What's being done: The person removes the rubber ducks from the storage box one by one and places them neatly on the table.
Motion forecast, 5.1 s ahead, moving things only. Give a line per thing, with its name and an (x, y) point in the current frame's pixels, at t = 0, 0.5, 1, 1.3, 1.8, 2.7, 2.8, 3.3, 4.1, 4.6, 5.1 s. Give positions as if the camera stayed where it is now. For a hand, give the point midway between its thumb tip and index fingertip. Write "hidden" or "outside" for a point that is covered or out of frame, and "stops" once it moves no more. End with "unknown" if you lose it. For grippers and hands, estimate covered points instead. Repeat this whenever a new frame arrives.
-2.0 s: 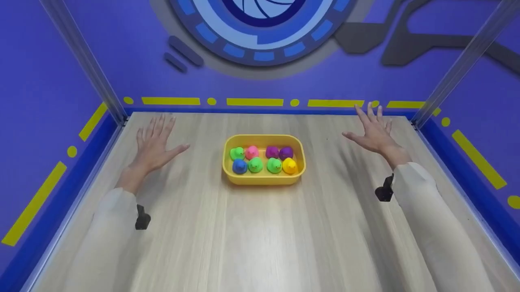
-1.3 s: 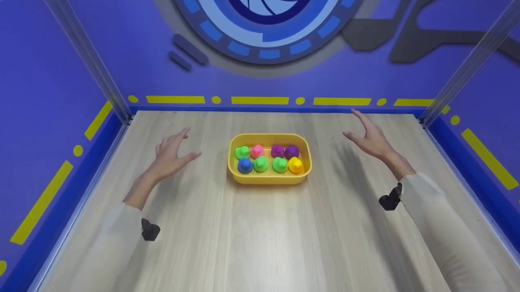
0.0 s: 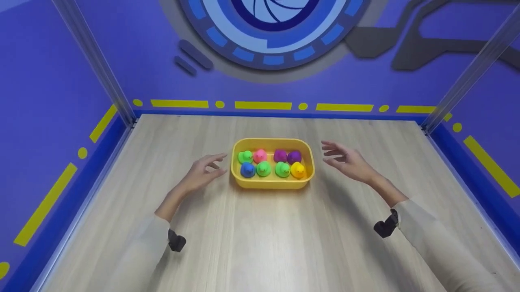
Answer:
yellow rubber duck: (298, 170) (298, 170) (298, 170) (298, 170) (295, 172) (288, 171) (288, 170) (291, 168) (304, 151) (324, 142) (327, 147)
left hand: (229, 165) (236, 166) (239, 161) stops
right hand: (325, 154) (314, 162) (304, 166) (300, 170) (300, 174) (289, 173) (290, 173) (293, 172) (307, 153) (325, 144) (330, 150)

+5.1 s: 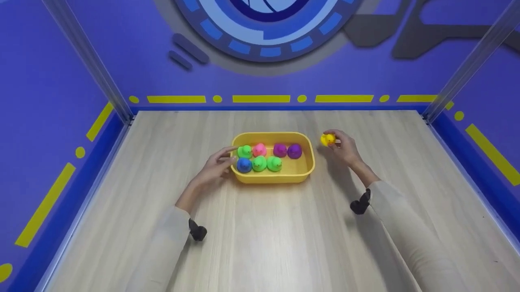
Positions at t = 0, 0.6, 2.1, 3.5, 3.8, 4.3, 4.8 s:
yellow rubber duck: (327, 140) (327, 150) stops
right hand: (330, 142) (330, 153) (336, 151) (278, 166) (277, 169) (276, 172) (280, 171)

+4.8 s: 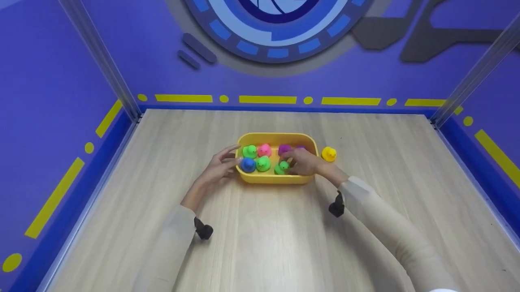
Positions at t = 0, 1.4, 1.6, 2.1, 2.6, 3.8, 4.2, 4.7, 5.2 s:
green rubber duck: (282, 168) (308, 144) (317, 142) (342, 140) (353, 145) (346, 156) stops
right hand: (284, 171) (312, 148) (319, 146) (345, 143) (356, 147) (348, 159) (347, 158) (354, 154) (347, 149)

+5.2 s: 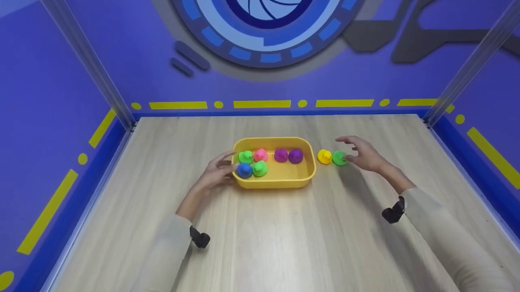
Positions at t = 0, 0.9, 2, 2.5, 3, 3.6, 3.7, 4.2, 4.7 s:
green rubber duck: (259, 169) (259, 169) (260, 172) (273, 172) (283, 166) (298, 159) (303, 158) (322, 150) (343, 146)
right hand: (343, 151) (281, 158) (262, 176) (277, 175) (285, 170) (301, 164) (304, 163) (324, 156) (346, 149)

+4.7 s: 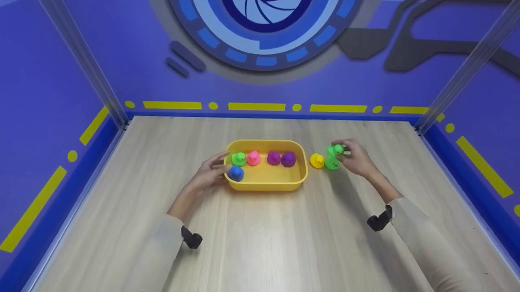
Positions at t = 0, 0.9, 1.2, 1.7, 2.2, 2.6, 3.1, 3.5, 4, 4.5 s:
green rubber duck: (335, 151) (352, 159) (348, 164) stops
right hand: (338, 153) (355, 163) (350, 167) (348, 167) (356, 164) (362, 157) (347, 148) (319, 145) (283, 158) (255, 171)

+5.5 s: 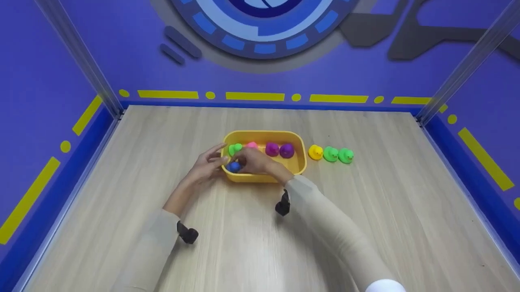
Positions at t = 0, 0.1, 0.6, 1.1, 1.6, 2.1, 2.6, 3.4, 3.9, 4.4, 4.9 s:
blue rubber duck: (233, 166) (234, 166) (245, 167) (252, 160) (271, 151) (295, 142) (321, 142) (357, 144) (366, 155) (363, 158) (362, 158)
right hand: (236, 171) (236, 172) (250, 172) (252, 166) (271, 157) (297, 146) (322, 145) (359, 148) (369, 158) (367, 161) (365, 161)

